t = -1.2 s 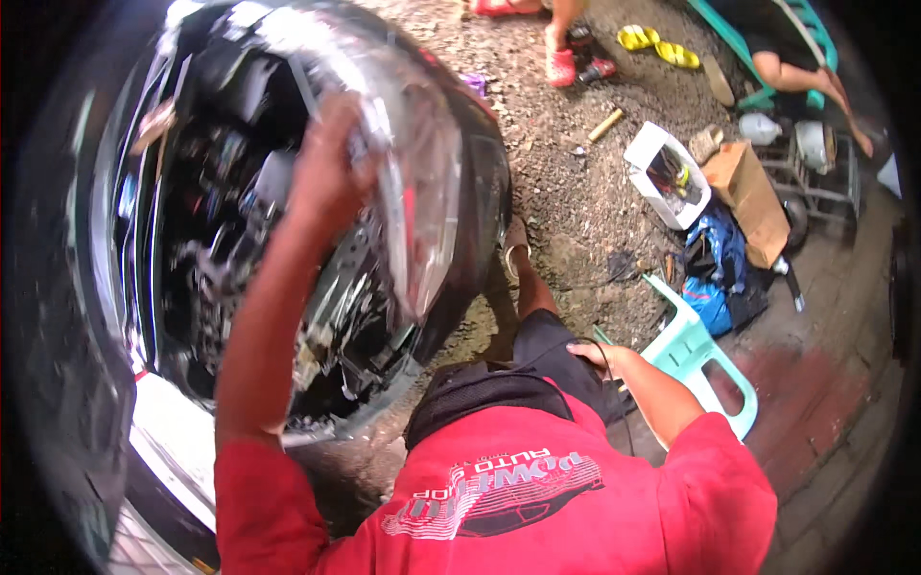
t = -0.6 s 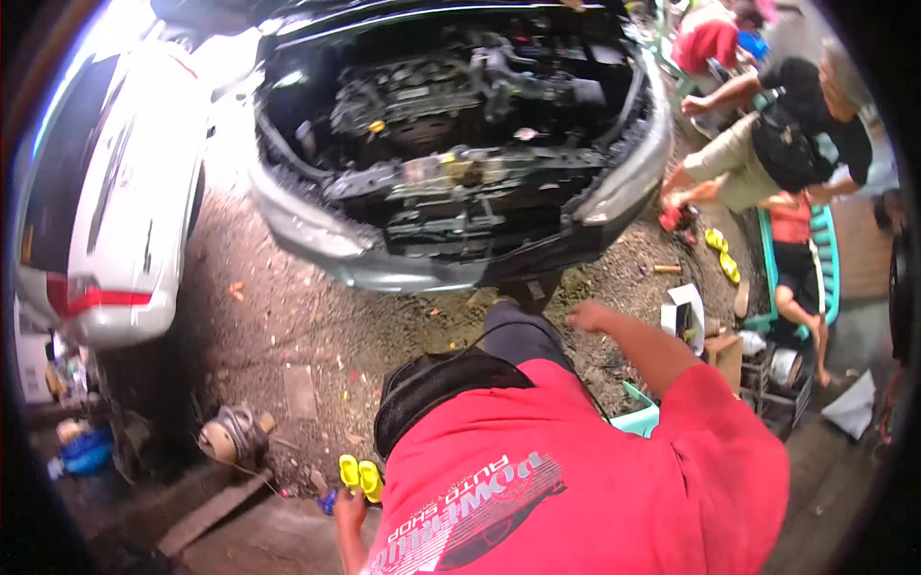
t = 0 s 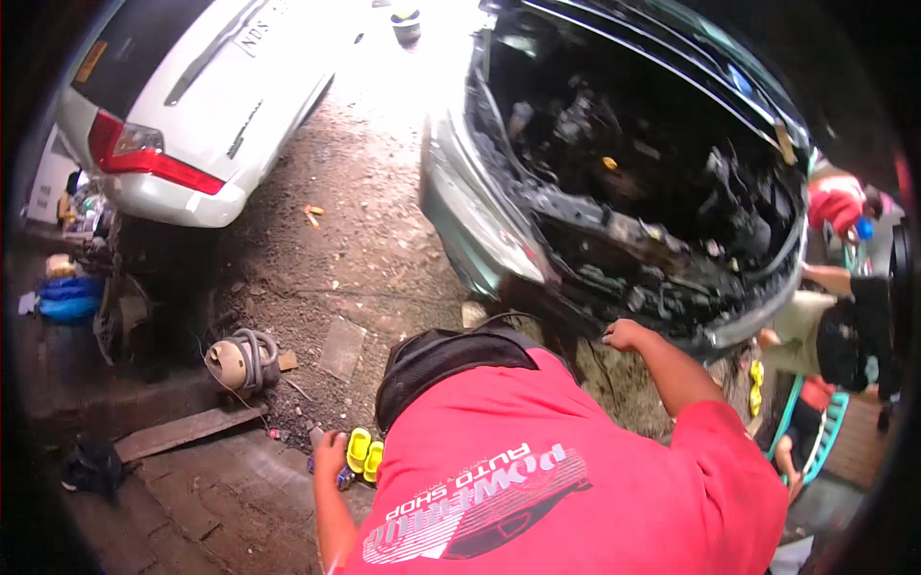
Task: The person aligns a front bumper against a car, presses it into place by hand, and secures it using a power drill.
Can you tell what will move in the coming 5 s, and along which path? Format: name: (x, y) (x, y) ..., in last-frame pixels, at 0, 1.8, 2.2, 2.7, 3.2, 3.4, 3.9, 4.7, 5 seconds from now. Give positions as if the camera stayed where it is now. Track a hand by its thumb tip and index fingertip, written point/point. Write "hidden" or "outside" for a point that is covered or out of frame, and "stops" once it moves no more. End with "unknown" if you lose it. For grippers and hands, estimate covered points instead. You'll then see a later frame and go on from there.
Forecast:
left hand: (342, 437)/(334, 433) (418, 128)/(415, 135) (419, 119)/(415, 122) (423, 122)/(420, 128) (422, 121)/(417, 125) (417, 148)/(412, 151) (432, 150)/(421, 153) (435, 138)/(426, 146) (435, 136)/(427, 146)
right hand: (601, 340)/(605, 335) (460, 48)/(465, 28) stops

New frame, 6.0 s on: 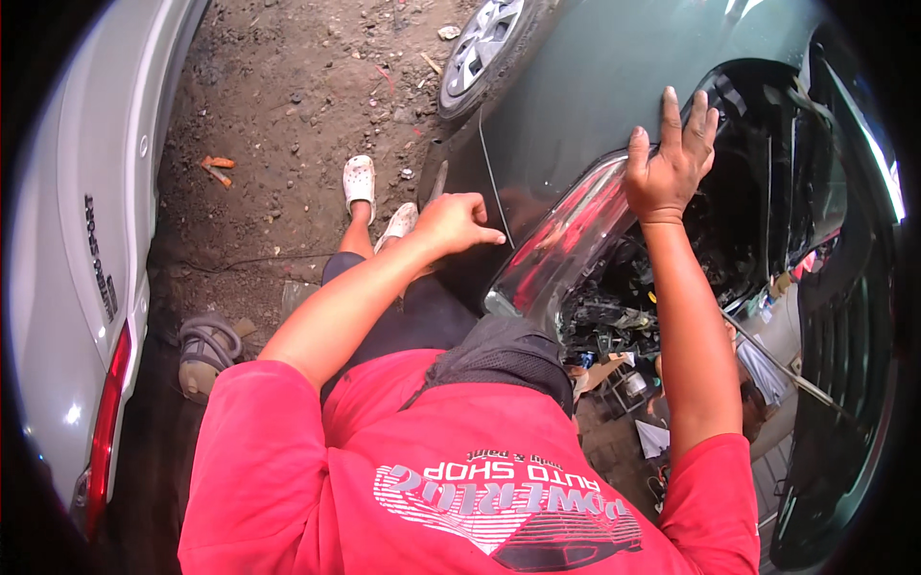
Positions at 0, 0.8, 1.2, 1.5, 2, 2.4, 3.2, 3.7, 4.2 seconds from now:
dark green front bumper: (472, 266) (472, 266) (472, 266) (472, 266) (472, 266) (482, 236) (475, 236) (462, 243) (465, 245)
left hand: (499, 242)/(475, 221) (499, 247)/(471, 234) (489, 238)/(463, 227) (484, 223)/(462, 209) (477, 87)/(476, 108) (487, 90)/(487, 104) (492, 94)/(482, 107) (469, 120)/(468, 113) (462, 127)/(470, 123)

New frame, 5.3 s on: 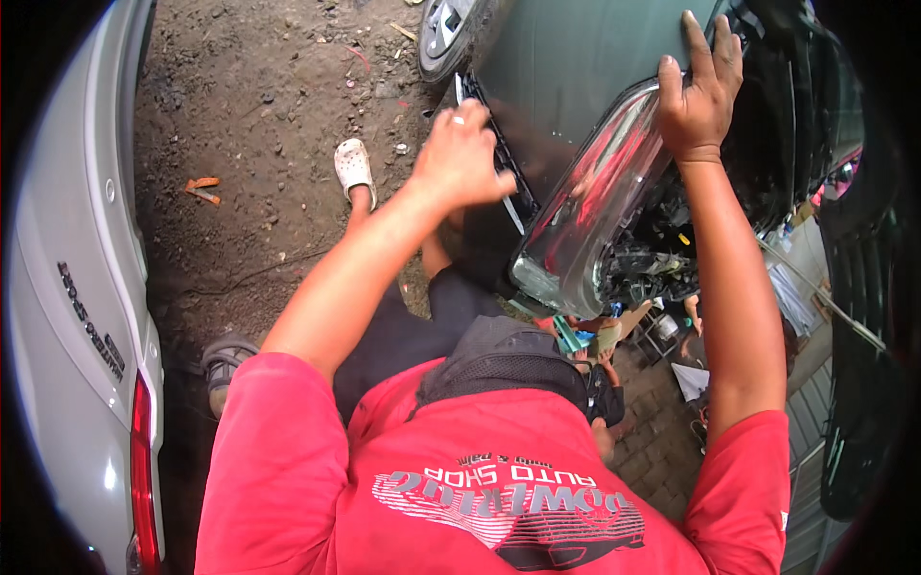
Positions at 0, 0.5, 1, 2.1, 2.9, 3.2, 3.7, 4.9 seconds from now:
dark green front bumper: (486, 237) (479, 253) (481, 252) (472, 254) (570, 304) (589, 327) (640, 399) (513, 129)
left hand: (505, 168)/(478, 134) (524, 205)/(486, 163) (521, 203)/(489, 160) (523, 197)/(487, 162) (476, 205)/(483, 156) (470, 206)/(477, 156) (461, 198)/(474, 153) (420, 208)/(454, 163)

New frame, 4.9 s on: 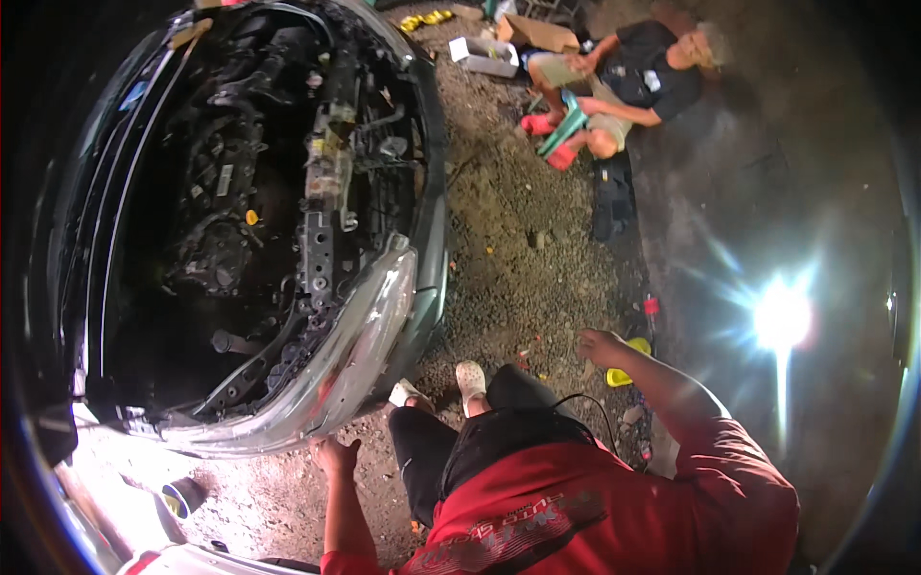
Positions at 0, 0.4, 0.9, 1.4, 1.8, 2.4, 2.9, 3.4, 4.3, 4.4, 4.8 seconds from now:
left hand: (358, 447)/(322, 429) (383, 464)/(356, 448) (464, 372)/(447, 376) (462, 238)/(445, 251) (442, 139)/(431, 155) (411, 22)/(401, 32) outside outside outside outside outside
right hand: (573, 355)/(579, 344) (611, 421)/(607, 415) (602, 377)/(595, 376) (612, 251)/(606, 256) (583, 144)/(578, 155) (532, 46)/(529, 57) (487, 20)/(490, 28) outside outside outside outside

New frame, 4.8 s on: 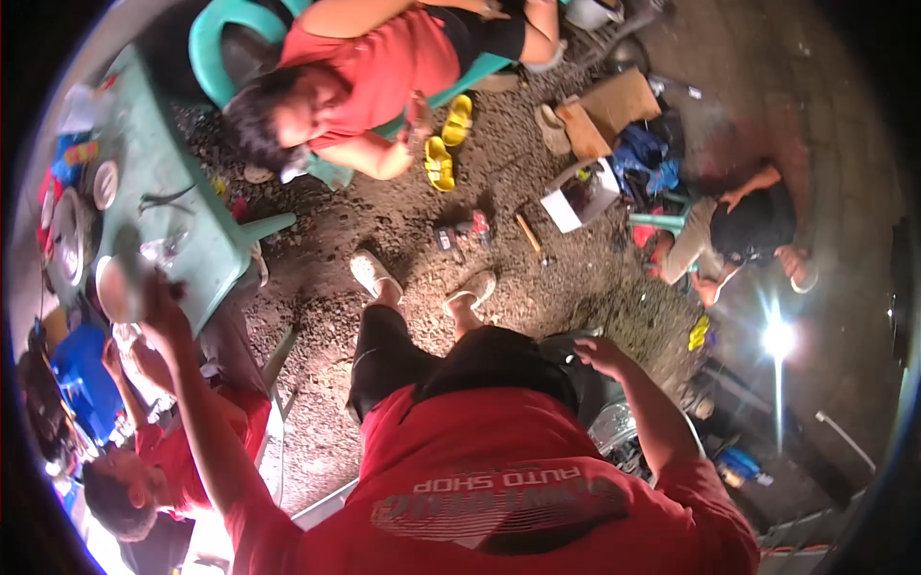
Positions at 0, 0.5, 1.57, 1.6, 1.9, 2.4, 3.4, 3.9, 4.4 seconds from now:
red and black cordless drill: (466, 229) (466, 229) (646, 293) (664, 303) (726, 397) (725, 440) (701, 460) (679, 446) (669, 470)
left hand: (162, 287)/(158, 275) (374, 344)/(383, 336) (451, 285)/(443, 279) (467, 273)/(459, 268) (568, 232)/(562, 229) (685, 219)/(683, 221) (728, 341)/(726, 340) (712, 433)/(710, 433) (670, 492)/(667, 492)
right hand: (570, 346)/(570, 342) (470, 266)/(467, 273) (636, 303)/(641, 293) (654, 311)/(659, 302) (718, 391)/(723, 389) (721, 433)/(719, 435) (702, 453)/(698, 459) (685, 441)/(679, 444) (674, 467)/(666, 470)

